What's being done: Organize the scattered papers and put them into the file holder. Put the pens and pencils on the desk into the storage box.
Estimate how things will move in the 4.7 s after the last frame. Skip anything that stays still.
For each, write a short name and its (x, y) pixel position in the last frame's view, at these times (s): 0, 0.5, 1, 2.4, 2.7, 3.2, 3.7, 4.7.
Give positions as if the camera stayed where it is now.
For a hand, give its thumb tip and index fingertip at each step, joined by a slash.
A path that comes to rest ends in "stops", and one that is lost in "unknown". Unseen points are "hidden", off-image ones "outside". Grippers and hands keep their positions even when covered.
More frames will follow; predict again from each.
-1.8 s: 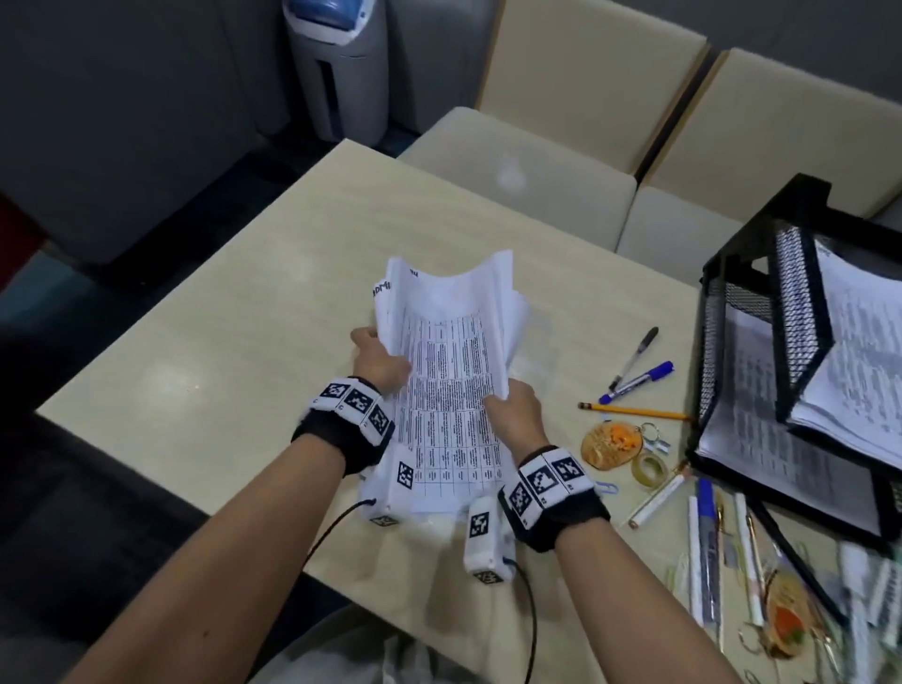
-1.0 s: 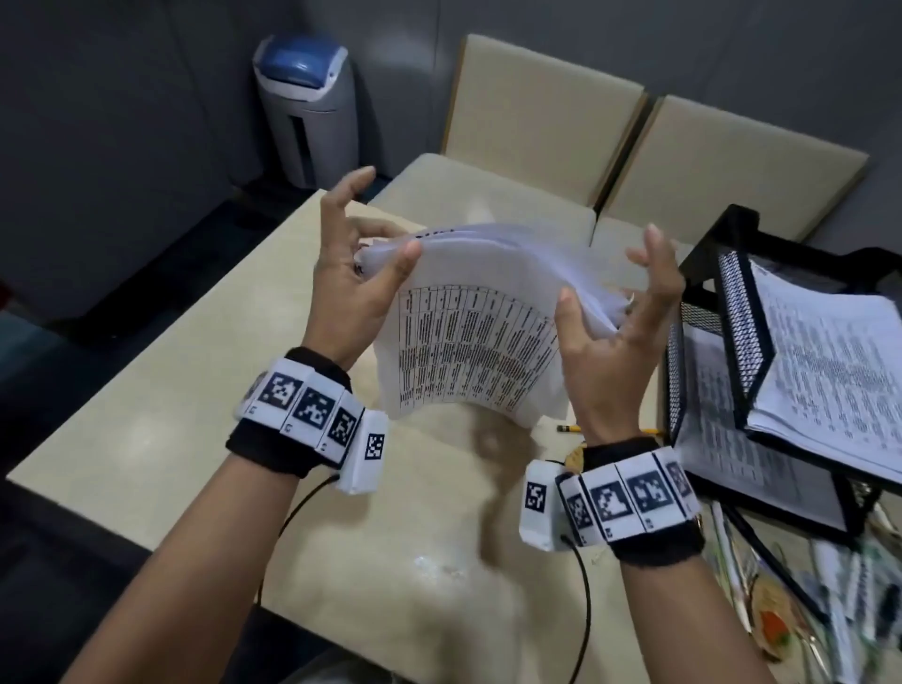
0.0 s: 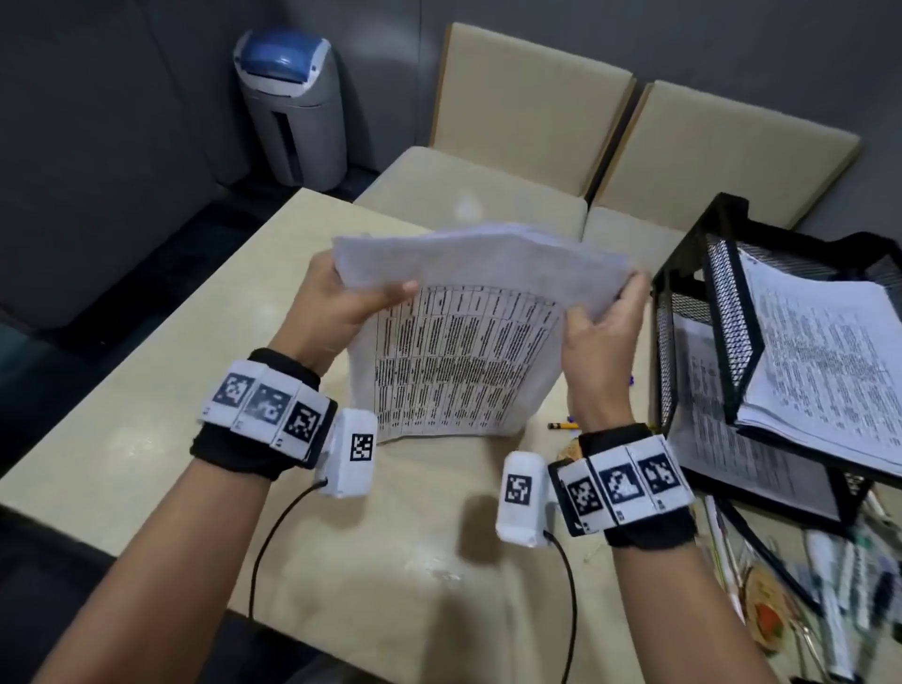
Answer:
stack of printed papers: (465, 331) (507, 366) (729, 512) (754, 454) stops
thick white marker: (826, 595) (826, 595) hidden (896, 597) (822, 582) (669, 558) (702, 536) (657, 493)
black marker: (768, 557) (768, 557) (768, 557) (768, 557) (768, 557) (770, 554) (692, 525) (657, 482)
slim white pen: (723, 557) (723, 557) (723, 557) (723, 557) (723, 557) (723, 557) (723, 533) (656, 457)
left hand: (423, 283)/(415, 255) (458, 353)/(446, 363) (685, 457)/(660, 455) (735, 533)/(742, 547) (810, 548)/(802, 565) (680, 512)/(697, 532) (713, 481)/(725, 503) (665, 492)/(672, 520)
right hand: (573, 312)/(601, 265) (585, 385)/(590, 364) (832, 594)/(806, 576) (842, 630)/(879, 656) (793, 620)/(821, 652) (804, 592)/(803, 592) (754, 568)/(756, 587) (711, 539)/(703, 544)

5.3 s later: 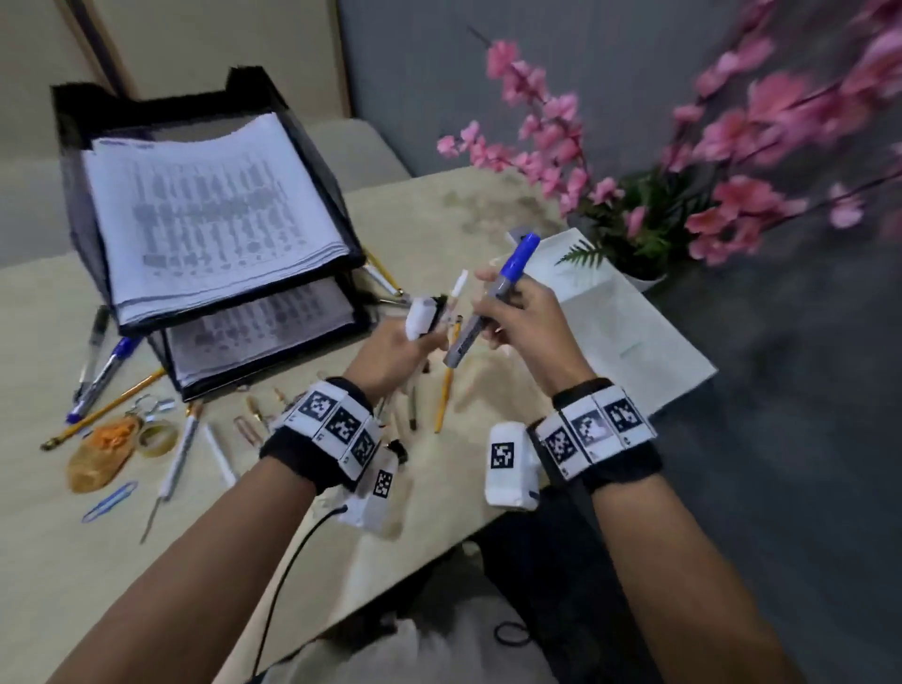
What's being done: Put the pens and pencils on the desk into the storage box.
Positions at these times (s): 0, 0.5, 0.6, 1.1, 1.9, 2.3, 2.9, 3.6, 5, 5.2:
thick white marker: (419, 320) (557, 296) (553, 299) (529, 262) (584, 305) (577, 306) (569, 308) stops
black marker: (435, 310) (486, 282) (496, 277) (538, 254) (611, 283) (577, 323) stops
slim white pen: (455, 293) (642, 276) (630, 287) (566, 311) hidden hidden hidden hidden hidden hidden
grey marker with blue cap: (490, 300) (683, 247) (664, 265) (586, 291) stops
white marker with green band: (389, 348) (389, 348) (389, 348) (389, 348) (389, 348) (389, 348) (385, 347) (380, 345) (354, 388) (358, 377)
short white marker: (380, 355) (380, 355) (380, 355) (380, 355) (380, 355) (380, 355) (380, 355) (380, 355) (341, 380) (347, 384)
black-capped pen: (408, 368) (408, 368) (408, 368) (408, 368) (408, 368) (408, 368) (408, 368) (408, 368) (412, 364) (387, 378)
left hand: (443, 325)/(444, 348) (553, 309)/(546, 299) (535, 312)/(534, 307) (549, 265)/(537, 280) (600, 285)/(577, 245) (570, 294)/(580, 244) (398, 315)/(406, 317) (334, 336)/(349, 351) (358, 362)/(370, 356) (351, 343)/(370, 342)
right hand: (473, 301)/(473, 284) (666, 246)/(665, 256) (650, 266)/(651, 275) (572, 304)/(578, 301) (613, 309)/(620, 237) (602, 301)/(591, 296) (459, 313)/(446, 315) (383, 356)/(394, 370) (421, 383)/(427, 394) (397, 391)/(403, 403)

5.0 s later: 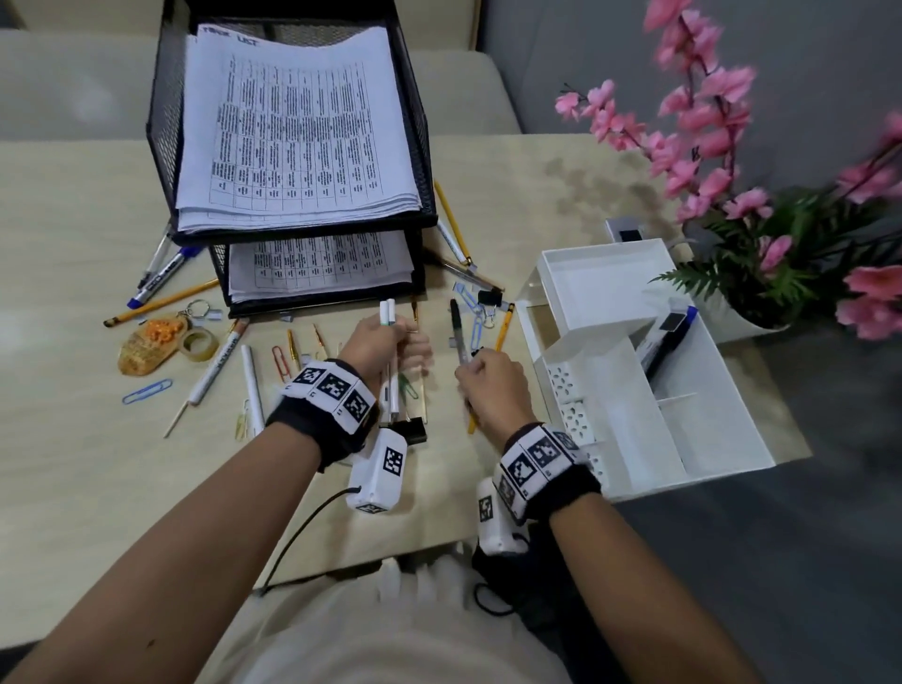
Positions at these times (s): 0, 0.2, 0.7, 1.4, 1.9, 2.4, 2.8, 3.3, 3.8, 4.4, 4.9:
white marker with green band: (393, 353) (400, 342) (345, 295) (541, 282) (692, 294) (694, 309) (719, 310) (753, 352) (694, 369) (683, 362) (683, 362)
short white marker: (385, 338) (389, 344) (345, 304) (540, 278) (677, 291) (679, 285) (680, 280) (681, 274) (658, 297) hidden hidden
black-capped pen: (459, 346) (428, 353) (344, 369) (559, 320) (700, 323) hidden hidden hidden hidden hidden hidden
white pen with black cap: (458, 269) (458, 269) (435, 260) (569, 312) (704, 364) hidden hidden hidden hidden hidden hidden
left hand: (404, 327)/(417, 326) (403, 306)/(422, 311) (362, 297)/(374, 306) (570, 288)/(573, 291) (717, 318)/(686, 328) (699, 310)/(681, 323) (706, 327)/(700, 315) (711, 273)/(706, 302) (696, 296)/(681, 299) (680, 340)/(691, 311) (510, 294)/(520, 287)
right hand: (463, 369)/(466, 381) (435, 370)/(438, 384) (454, 264)/(451, 259) (704, 303)/(813, 233) (748, 306)/(740, 285) (734, 324)/(723, 321) (719, 307)/(727, 306) (792, 303)/(791, 294) (715, 333)/(706, 304) (707, 362)/(689, 311) (584, 314)/(566, 315)

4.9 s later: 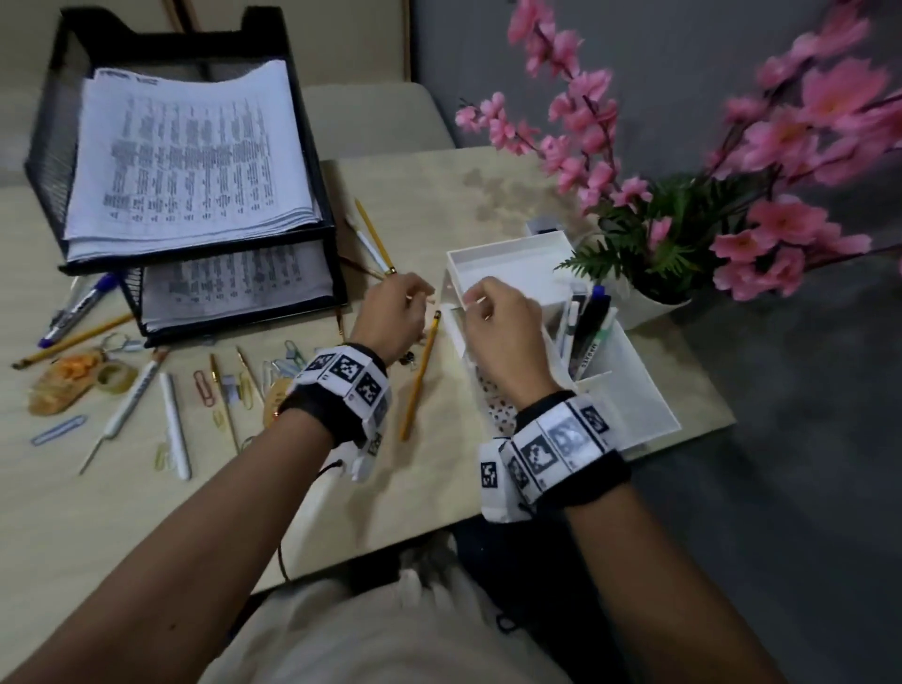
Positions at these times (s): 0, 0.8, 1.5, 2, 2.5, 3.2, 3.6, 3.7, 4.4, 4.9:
yellow pencil: (420, 375) (412, 319) (284, 311) (283, 301) (264, 327) (593, 268) (593, 320) (596, 313) (589, 335) (614, 320)
yellow pencil: (374, 236) (374, 236) (381, 234) (281, 323) (232, 401) (567, 262) (581, 307) (579, 306) (575, 313) (572, 318)
white pen: (366, 245) (366, 245) (366, 245) (367, 250) (367, 255) (626, 321) (605, 364) stops
left hand: (417, 294)/(430, 287) (368, 331)/(374, 327) (287, 326)/(307, 343) (296, 301)/(303, 321) (263, 327)/(270, 354) (587, 290)/(576, 304) (590, 335)/(570, 340) (587, 339)/(567, 345) (574, 294)/(587, 251) (373, 287)/(391, 287)
right hand: (480, 303)/(467, 306) (391, 308)/(385, 309) (389, 262)/(399, 269) (368, 310)/(356, 313) (362, 260)/(375, 275) (621, 323)/(663, 252) (638, 291)/(638, 276) (640, 280)/(637, 268) (630, 294)/(636, 258) (445, 222)/(423, 197)

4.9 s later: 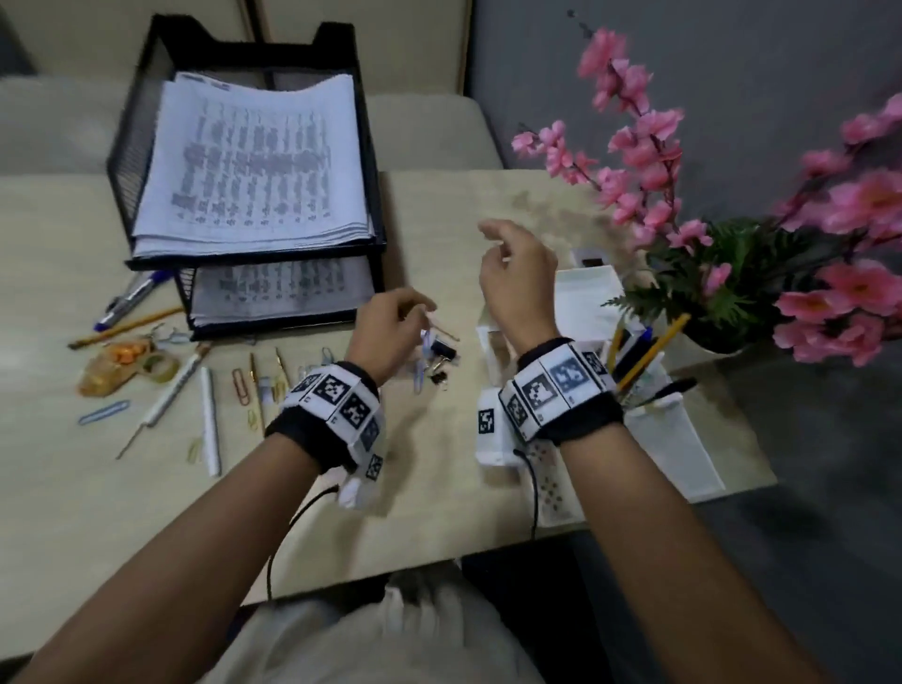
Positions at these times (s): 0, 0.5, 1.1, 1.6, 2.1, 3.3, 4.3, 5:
wooden paintbrush: (441, 331) (416, 310) (292, 339) (229, 441) (147, 427) (99, 445) (50, 453) (44, 451)
wooden paintbrush: (380, 380) (380, 380) (380, 380) (355, 381) (140, 412) (117, 439) (78, 449) (97, 446)
thin wooden paintbrush: (282, 369) (282, 369) (282, 369) (282, 369) (284, 374) (111, 440) (73, 450) (79, 450)
wooden paintbrush: (258, 392) (258, 392) (258, 392) (258, 392) (258, 392) (204, 408) (73, 453) (86, 448)
thin wooden paintbrush: (137, 433) (137, 433) (137, 433) (137, 433) (137, 433) (137, 433) (137, 433) (172, 406)
white patterned pencil with eraser: (175, 385) (175, 385) (175, 385) (175, 385) (175, 385) (175, 385) (192, 370) (217, 386)
left hand: (418, 307)/(436, 307) (280, 373)/(289, 364) (314, 332)/(309, 356) (249, 394)/(239, 396) (140, 366)/(140, 376) (113, 397)/(135, 401) (80, 424)/(79, 423) (70, 385)/(86, 406)
right hand: (499, 250)/(479, 223) (435, 322)/(440, 320) (386, 379)/(384, 385) (358, 394)/(352, 404) (289, 393)/(298, 387) (204, 422)/(202, 430) (180, 414)/(190, 415) (187, 424)/(191, 429)

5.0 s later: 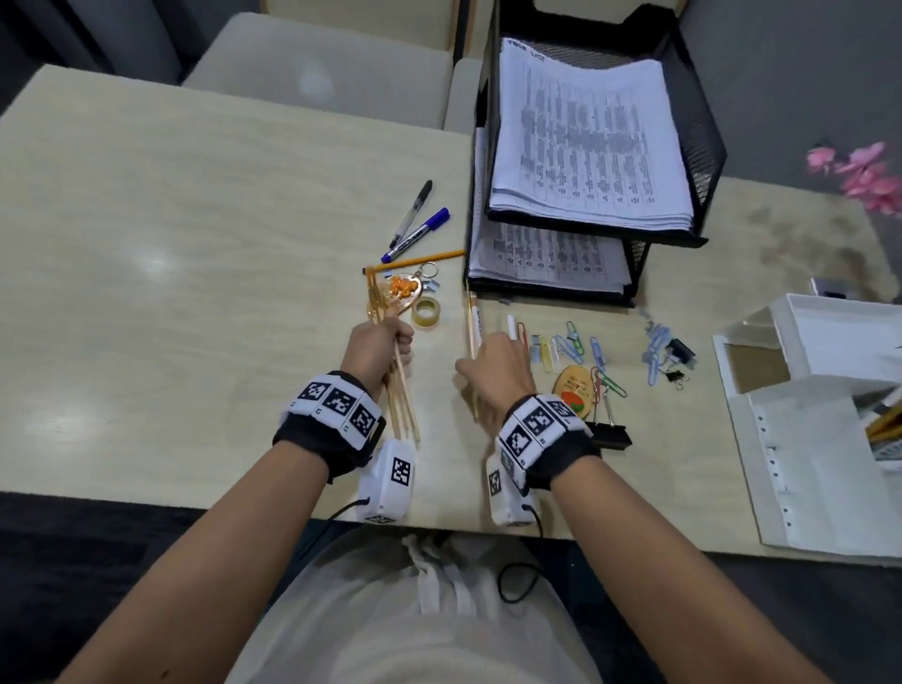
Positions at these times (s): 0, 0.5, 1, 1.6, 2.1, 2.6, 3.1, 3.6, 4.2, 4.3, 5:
wooden paintbrush: (388, 360) (863, 368) outside outside outside outside outside outside hidden hidden hidden
wooden paintbrush: (397, 364) (792, 392) outside outside outside outside outside outside hidden hidden hidden
thin wooden paintbrush: (383, 364) (760, 381) outside outside outside hidden hidden hidden hidden hidden hidden
wooden paintbrush: (392, 364) (747, 377) outside outside outside hidden hidden hidden hidden hidden hidden
thin wooden paintbrush: (471, 346) outside outside hidden hidden hidden hidden hidden hidden hidden hidden
plain white pen: (512, 327) (512, 327) (512, 327) (512, 327) (512, 327) (512, 327) (512, 327) (512, 327) (509, 354) (508, 349) (370, 329)
left hand: (392, 308)/(413, 330) (832, 334)/(835, 371) outside outside outside outside (892, 523)/outside (868, 448)/(851, 446) (424, 328)/(436, 325) (402, 321)/(415, 320) (380, 302)/(391, 310)
right hand: (466, 363)/(476, 369) outside outside outside outside outside outside outside (516, 380)/(521, 375) (517, 382)/(519, 374) (473, 338)/(478, 341)

